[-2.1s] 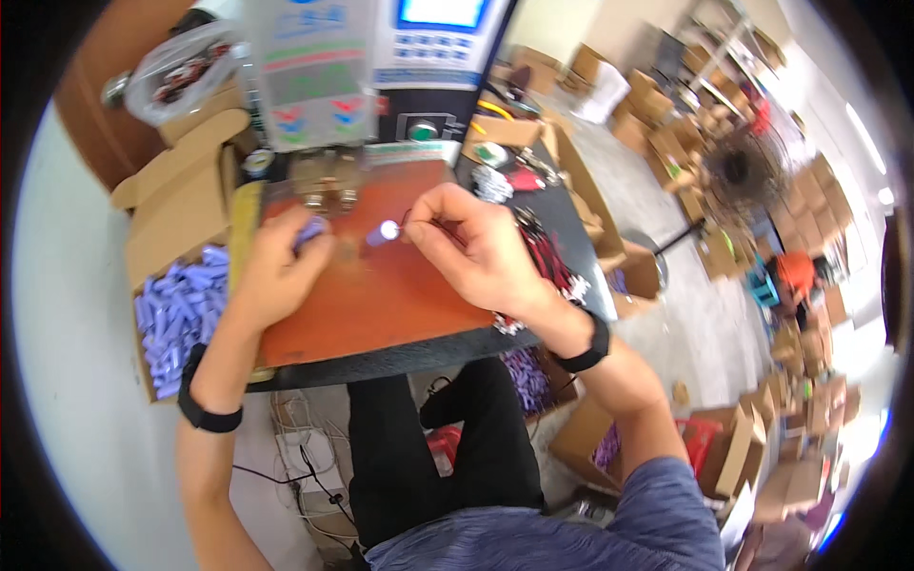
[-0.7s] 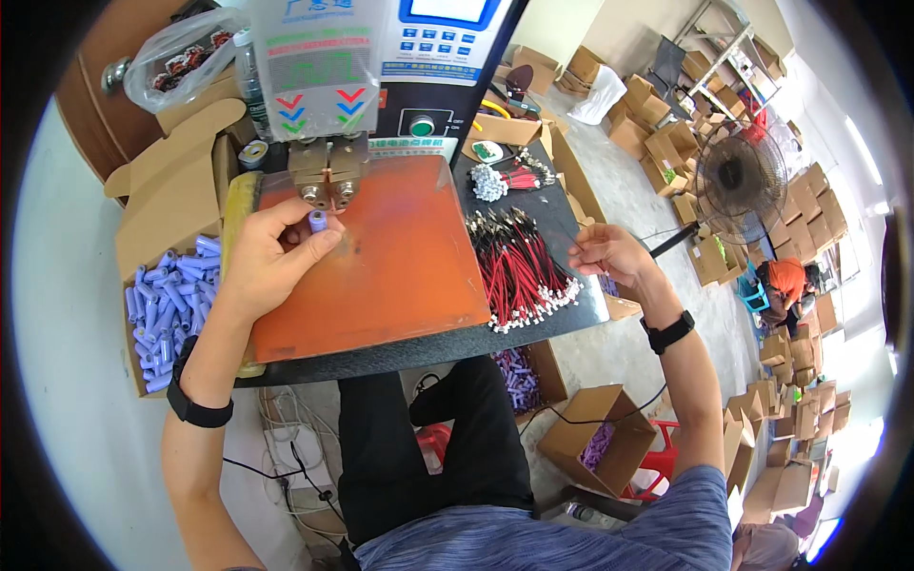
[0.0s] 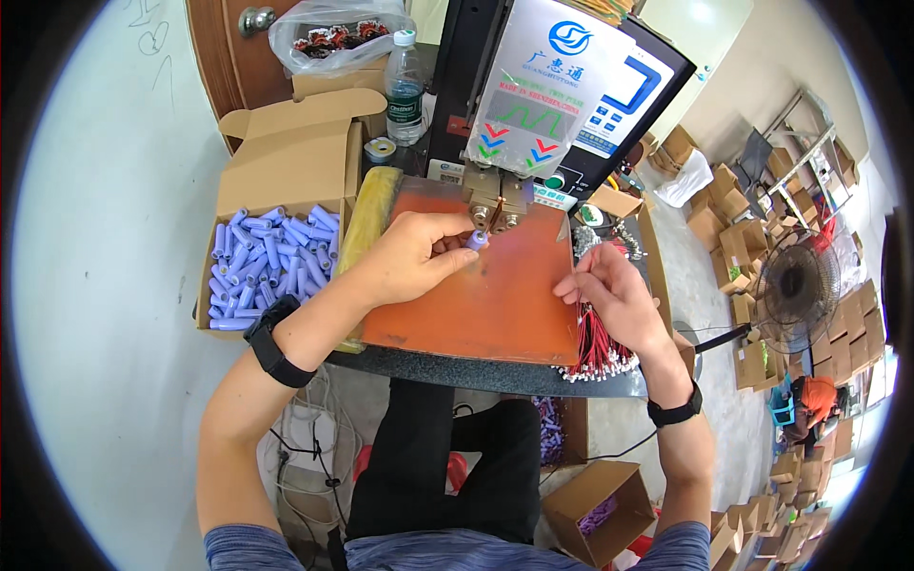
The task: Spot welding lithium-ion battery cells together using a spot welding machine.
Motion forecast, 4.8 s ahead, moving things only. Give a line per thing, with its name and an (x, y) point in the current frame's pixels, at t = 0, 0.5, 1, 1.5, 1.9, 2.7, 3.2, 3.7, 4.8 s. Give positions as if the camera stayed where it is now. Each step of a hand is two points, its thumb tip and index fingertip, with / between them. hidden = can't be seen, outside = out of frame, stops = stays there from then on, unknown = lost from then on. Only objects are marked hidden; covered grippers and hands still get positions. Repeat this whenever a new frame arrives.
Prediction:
purple battery cell: (477, 241) (478, 240) (480, 242) (482, 243) (480, 243) (481, 244) (447, 216) (475, 240) (478, 242)
red and black wire lead: (583, 271) (524, 229) (504, 245) (516, 237) (505, 239) (507, 241) (504, 248) (504, 243) (502, 239)
left hand: (471, 255)/(484, 243) (472, 258)/(481, 238) (476, 257)/(476, 243) (474, 259)/(472, 244) (473, 257)/(473, 243) (472, 260)/(469, 247) (454, 225)/(457, 211) (478, 262)/(471, 247) (481, 257)/(472, 248)
right hand: (585, 271)/(585, 276) (523, 231)/(523, 218) (504, 250)/(508, 243) (516, 240)/(521, 238) (501, 242)/(511, 239) (498, 244)/(510, 239) (505, 258)/(518, 229) (518, 237)/(516, 229) (507, 243)/(505, 238)

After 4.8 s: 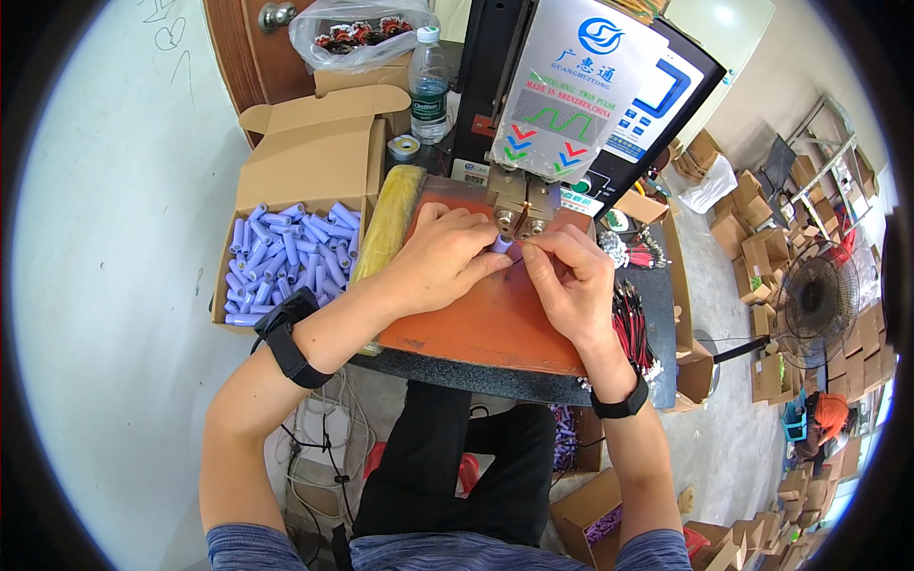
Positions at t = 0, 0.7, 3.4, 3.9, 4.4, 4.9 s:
purple battery cell: (501, 246) (503, 248) hidden (494, 274) (495, 267) (658, 368)
purple battery cell: hidden hidden hidden hidden (381, 242) (457, 259)
purple battery cell: hidden hidden hidden hidden (367, 247) (450, 248)
purple battery cell: hidden hidden hidden hidden (378, 295) (421, 269)
red and black wire lead: (526, 244) (527, 247) hidden (516, 264) (510, 253) (667, 357)
right hand: (530, 249)/(529, 243) (528, 252)/(529, 251) (472, 263)/(477, 261) (512, 259)/(510, 256) (516, 251)/(516, 248) (668, 353)/(660, 354)

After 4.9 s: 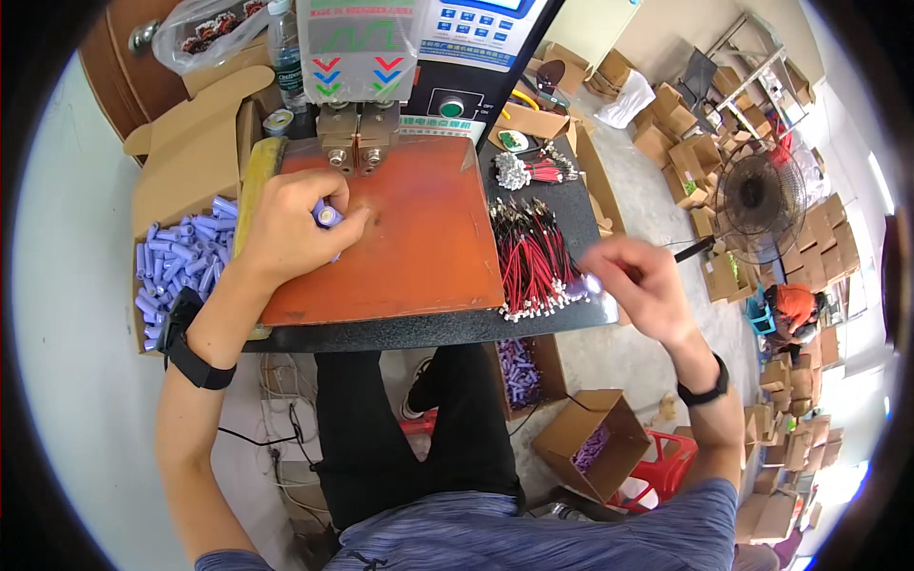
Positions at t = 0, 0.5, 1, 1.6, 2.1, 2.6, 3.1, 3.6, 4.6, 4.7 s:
purple battery cell: (328, 217) (353, 200) (368, 197) (369, 196) (372, 202) (383, 193) (377, 195) (368, 188) stops
purple battery cell: (318, 208) (338, 189) (348, 195) (349, 192) (352, 199) (358, 196) (351, 191) stops
purple battery cell: (289, 238) (326, 204) (329, 200) (330, 198) (334, 205) (340, 202) (334, 199) stops
red and black wire lead: hidden hidden (587, 241) (601, 268) (576, 206) (411, 174) (417, 169) (409, 193) (394, 179) (394, 178)
left hand: (361, 212)/(333, 206) (368, 213)/(346, 188) (372, 220)/(374, 199) (369, 212)/(380, 187) (370, 220)/(378, 191) (373, 213)/(383, 190) (369, 213)/(379, 181) stops
right hand: (591, 268)/(583, 270) (579, 267)/(584, 264) (574, 239)/(592, 248) (583, 256)/(598, 250) (569, 206)/(562, 207) (410, 165)/(402, 160) (415, 172)/(415, 171) (400, 200)/(404, 177) (393, 184)/(400, 182) (393, 184)/(400, 183)

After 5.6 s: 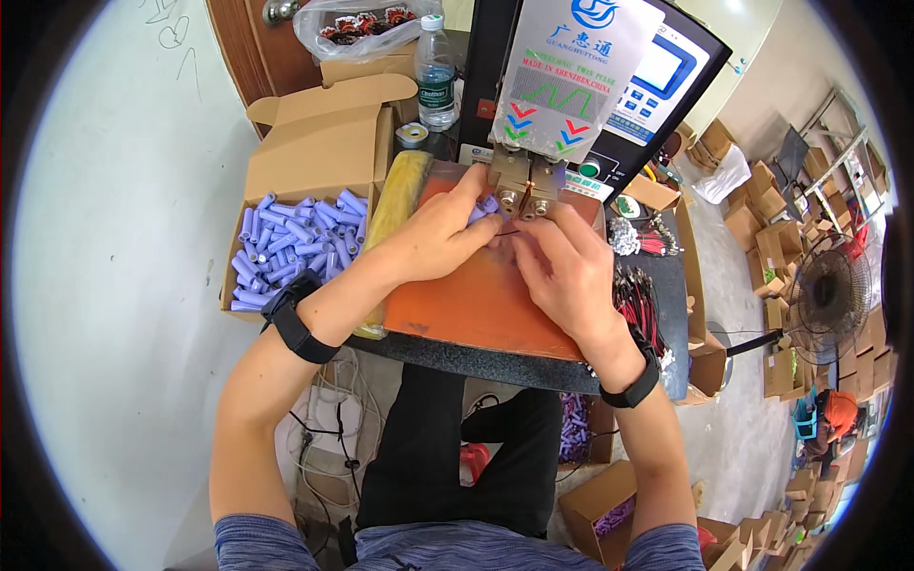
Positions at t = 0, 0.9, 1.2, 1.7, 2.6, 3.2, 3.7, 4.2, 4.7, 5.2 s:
purple battery cell: (490, 206) (510, 227) (509, 227) (508, 230) (584, 315) hidden hidden hidden hidden hidden
purple battery cell: (480, 211) (482, 229) (483, 227) (484, 229) (462, 210) (480, 213) (487, 228) (493, 231) (502, 232) (508, 234)
purple battery cell: (473, 217) (468, 233) (469, 231) (469, 233) (445, 218) (452, 221) (449, 221) (452, 221) (461, 228) (468, 231)
red and black wire lead: (514, 233) (534, 227) (535, 226) (533, 229) (615, 304) hidden hidden hidden hidden hidden
red and black wire lead: hidden hidden hidden hidden hidden hidden (673, 333) (672, 330) (694, 296) (551, 219)
left hand: (498, 220)/(506, 179) (509, 250)/(503, 236) (509, 248)/(499, 232) (505, 248)/(500, 235) (484, 223)/(483, 223) (494, 225)/(486, 229) (495, 242)/(494, 231) (497, 241)/(500, 222) (503, 250)/(509, 226) (508, 258)/(512, 232)
right hand: (530, 239)/(533, 228) (539, 230)/(540, 227) (537, 231)/(538, 227) (535, 232)/(539, 228) (621, 306)/(621, 301) (665, 335)/(667, 340) (663, 323)/(670, 335) (670, 330)/(668, 327) (703, 296)/(697, 295) (564, 221)/(561, 217)

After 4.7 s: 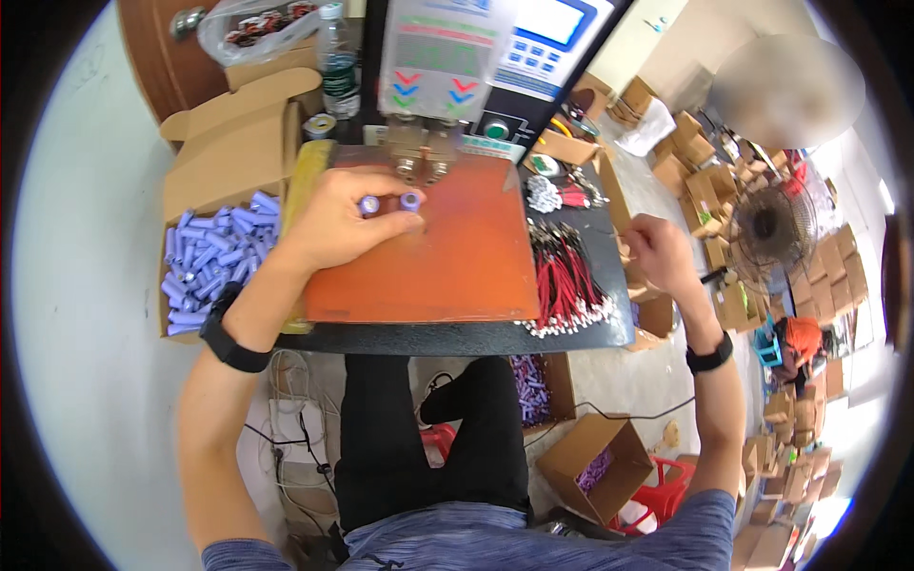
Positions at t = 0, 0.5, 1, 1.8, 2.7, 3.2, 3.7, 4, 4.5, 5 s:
red and black wire lead: (624, 240) (459, 183) (444, 203) (441, 194) (441, 196) (441, 194) (445, 190) (427, 196) (443, 205) (443, 195)
right hand: (634, 239)/(628, 238) (473, 183)/(470, 180) (437, 211)/(439, 191) (452, 202)/(450, 199) (444, 196)/(447, 191) (445, 196)/(450, 192) (446, 196)/(450, 189) (434, 211)/(435, 201) (442, 208)/(445, 202) (445, 198)/(447, 194)

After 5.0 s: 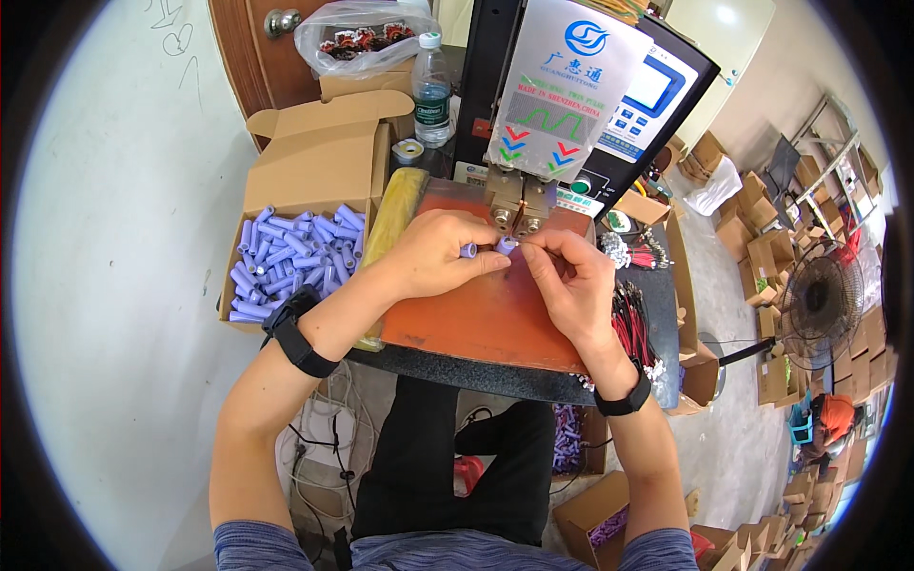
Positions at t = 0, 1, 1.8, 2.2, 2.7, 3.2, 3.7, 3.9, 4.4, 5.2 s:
purple battery cell: (506, 247) (498, 245) (612, 458) hidden hidden hidden hidden hidden hidden hidden
purple battery cell: (468, 251) (464, 249) (466, 239) (467, 241) (480, 254) (501, 250) (503, 248) (505, 249) (506, 249) (556, 416)
red and black wire lead: hidden hidden hidden (646, 343) (664, 313) (545, 235) (542, 233) (536, 239) (531, 243) (583, 390)
left hand: (503, 268)/(497, 258) (499, 263)/(486, 253) (484, 248)/(479, 238) (489, 243)/(475, 217) (488, 271)/(491, 258) (497, 272)/(499, 255) (502, 272)/(488, 252) (503, 273)/(490, 253) (506, 276)/(487, 252) (545, 443)/(552, 424)
right hand: (529, 248)/(531, 245) (518, 245)/(524, 243) (672, 398)/(672, 391) (645, 344)/(651, 348) (677, 336)/(670, 303) (547, 242)/(548, 244) (541, 239)/(540, 236) (540, 238)/(540, 240) (531, 246)/(533, 248) (597, 334)/(585, 332)

